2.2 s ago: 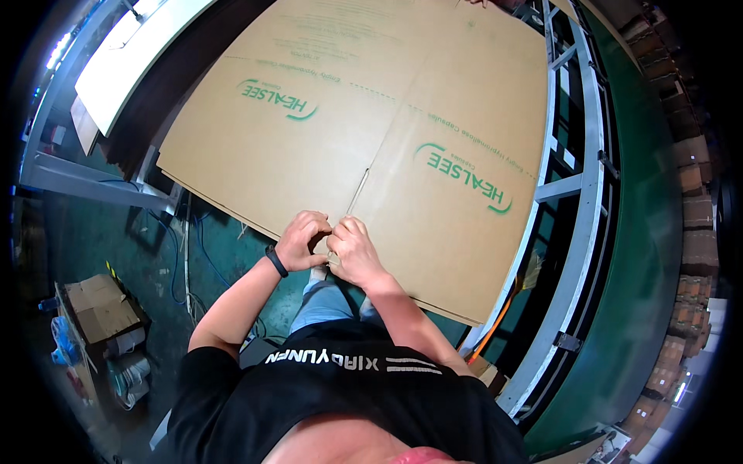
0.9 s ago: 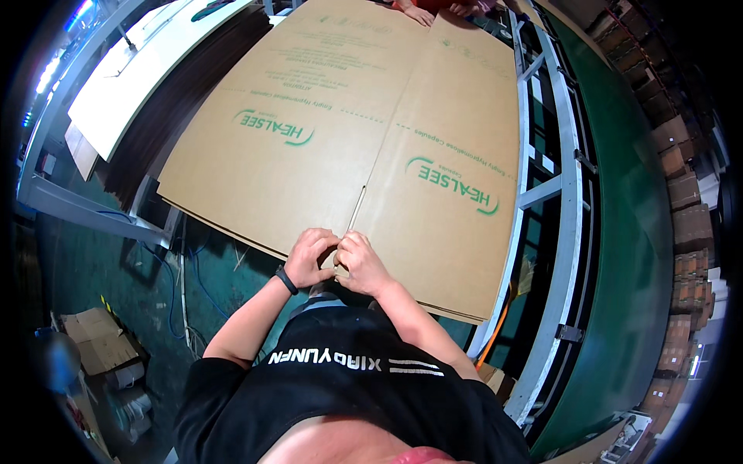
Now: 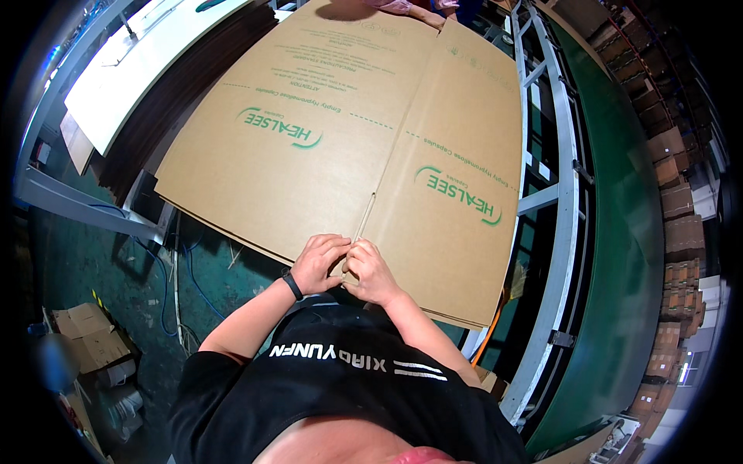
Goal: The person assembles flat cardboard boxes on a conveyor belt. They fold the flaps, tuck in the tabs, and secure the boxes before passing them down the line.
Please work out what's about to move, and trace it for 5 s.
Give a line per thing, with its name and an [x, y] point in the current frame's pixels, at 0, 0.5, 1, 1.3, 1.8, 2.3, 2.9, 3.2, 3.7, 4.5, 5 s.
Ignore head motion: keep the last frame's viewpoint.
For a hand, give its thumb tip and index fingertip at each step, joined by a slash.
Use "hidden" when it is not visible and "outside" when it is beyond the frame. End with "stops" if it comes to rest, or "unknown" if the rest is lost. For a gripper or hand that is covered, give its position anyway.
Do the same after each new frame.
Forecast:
flat HEALSEE cardboard box: [366, 157] [367, 155] [368, 156] [364, 157] [365, 161] [370, 153] [389, 148] [373, 148] [412, 121] [500, 167] [500, 167]
flat HEALSEE cardboard box: hidden hidden hidden [571, 450] [571, 450] [571, 450] [571, 450] [571, 450] [571, 450] [584, 402] [607, 392]
left hand: [339, 277]/[351, 248] [339, 277]/[351, 247] [340, 277]/[349, 244] [341, 278]/[350, 248] [340, 285]/[357, 252] [342, 282]/[355, 255] [327, 276]/[342, 250] [285, 250]/[299, 226] [267, 224]/[282, 202] [478, 366]/[490, 366] [467, 360]/[477, 360]
right hand: [347, 281]/[350, 270] [346, 282]/[350, 270] [348, 282]/[350, 270] [350, 280]/[349, 270] [379, 289]/[383, 267] [494, 270]/[506, 268] [490, 282]/[495, 273] [454, 277]/[464, 268] [446, 245]/[454, 238] [495, 460]/outside [508, 422]/[511, 421]

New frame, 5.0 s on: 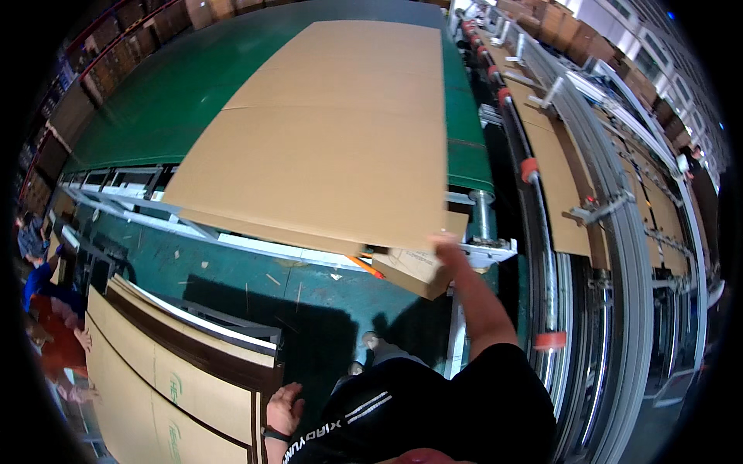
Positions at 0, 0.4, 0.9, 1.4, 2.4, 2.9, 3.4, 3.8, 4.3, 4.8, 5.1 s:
flat HEALSEE cardboard box: [331, 133] [315, 219] [257, 128] [88, 365] outside [168, 416] hidden hidden hidden outside [154, 449]
left hand: [300, 401]/[300, 388] [264, 297]/[278, 291] [267, 283]/[266, 278] [181, 395]/[182, 390] outside outside outside outside outside outside outside
right hand: [427, 245]/[424, 241] [70, 355]/[94, 412] [332, 197]/[337, 170] [318, 194]/[309, 187] outside [336, 398]/[334, 393] [193, 234]/[195, 213] outside [239, 449]/[220, 440] [179, 318]/[192, 318] [175, 324]/[195, 320]

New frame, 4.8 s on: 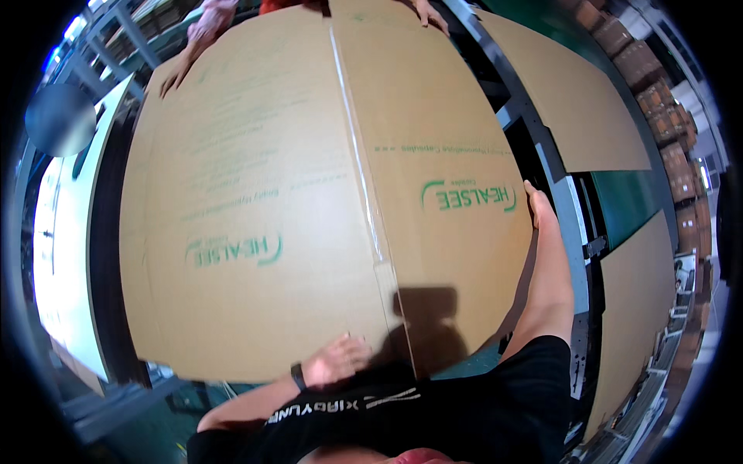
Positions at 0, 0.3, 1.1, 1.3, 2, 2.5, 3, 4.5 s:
flat HEALSEE cardboard box: [325, 191] [320, 155] [327, 174] [335, 209] [372, 253] [349, 247] [341, 245] [382, 204]
left hand: [350, 352]/[366, 347] [350, 334]/[366, 339] [352, 338]/[366, 344] [359, 359]/[357, 363] [399, 365]/[401, 334] [399, 360]/[405, 333] [396, 361]/[400, 331] [300, 354]/[285, 336]
right hand: [525, 183]/[517, 191] [530, 185]/[524, 200] [532, 188]/[528, 199] [528, 182]/[524, 197] [514, 181]/[513, 192] [504, 187]/[506, 186] [504, 192]/[517, 194] [482, 315]/[485, 286]

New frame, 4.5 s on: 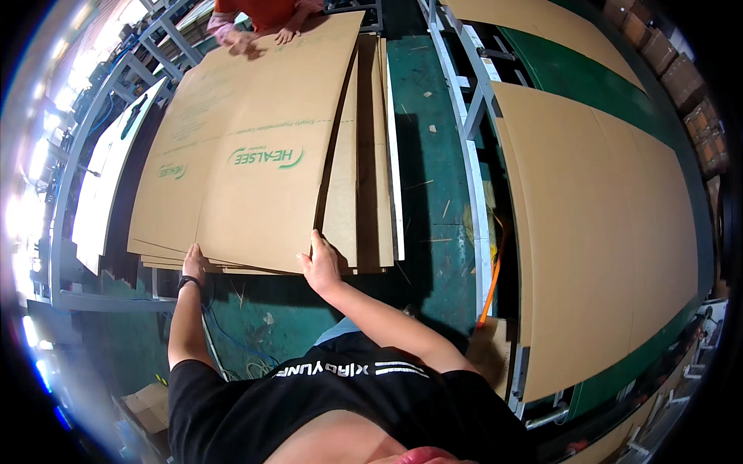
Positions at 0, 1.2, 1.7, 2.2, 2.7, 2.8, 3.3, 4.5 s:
flat HEALSEE cardboard box: [238, 151] [302, 88] [302, 88] [302, 88] [302, 88] [302, 88] hidden hidden
flat HEALSEE cardboard box: [604, 220] [621, 123] [583, 92] [526, 81] [454, 87] [404, 89] [255, 167] [278, 162]
left hand: [200, 257]/[196, 242] [253, 189]/[245, 169] [508, 187]/[515, 190] [473, 107]/[472, 106] [357, 82]/[374, 78] [277, 116]/[306, 99] [137, 265]/[134, 259] [237, 261]/[236, 246]
right hand: [300, 255]/[315, 231] [550, 185]/[550, 180] unknown

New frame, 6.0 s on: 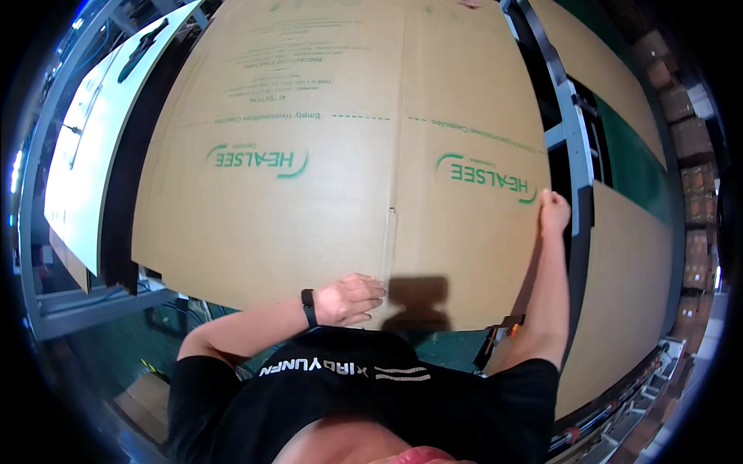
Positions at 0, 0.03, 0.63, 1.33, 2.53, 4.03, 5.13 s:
flat HEALSEE cardboard box: [342, 157] [343, 158] [356, 153] [343, 166] [343, 167] [458, 165] [458, 165]
flat HEALSEE cardboard box: hidden hidden hidden [615, 369] [615, 369] [660, 302] [661, 240]
left hand: [371, 314]/[381, 301] [371, 315]/[381, 303] [359, 339]/[368, 342] [386, 327]/[398, 291] [386, 308]/[392, 281] [547, 307]/[550, 293] [633, 250]/[628, 245]
right hand: [546, 191]/[546, 194] [548, 187]/[544, 191] [564, 189]/[565, 209] [553, 183]/[549, 194] [539, 224]/[543, 223] [646, 335]/[637, 338] [647, 273]/[642, 266]

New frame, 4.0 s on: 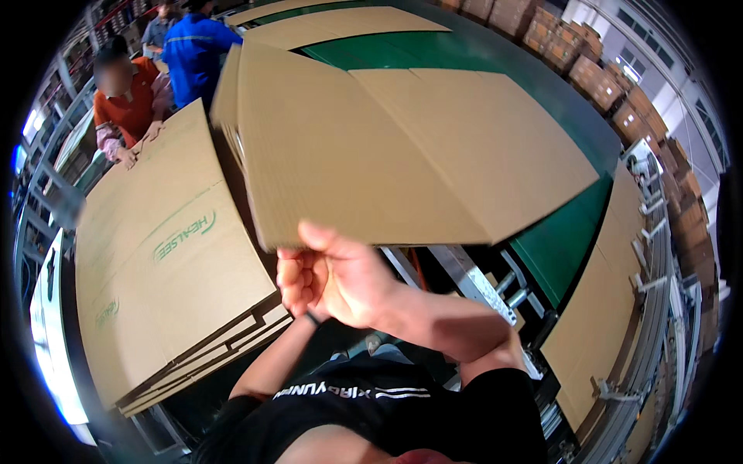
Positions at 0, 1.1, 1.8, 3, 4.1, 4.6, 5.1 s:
flat HEALSEE cardboard box: [401, 151] [389, 104] [128, 292] [169, 290] [160, 284] [129, 301] [170, 270]
left hand: [347, 284]/[343, 270] [302, 163]/[305, 164] [103, 402]/[105, 388] [242, 343]/[243, 337] [228, 365]/[229, 360] [201, 365]/[197, 358] [198, 376]/[191, 359]
right hand: [329, 216]/[309, 237] [478, 142]/[472, 145] [252, 356]/[246, 334] [226, 282]/[225, 262] [226, 292]/[229, 272] [211, 313]/[207, 291] [425, 221]/[438, 225]

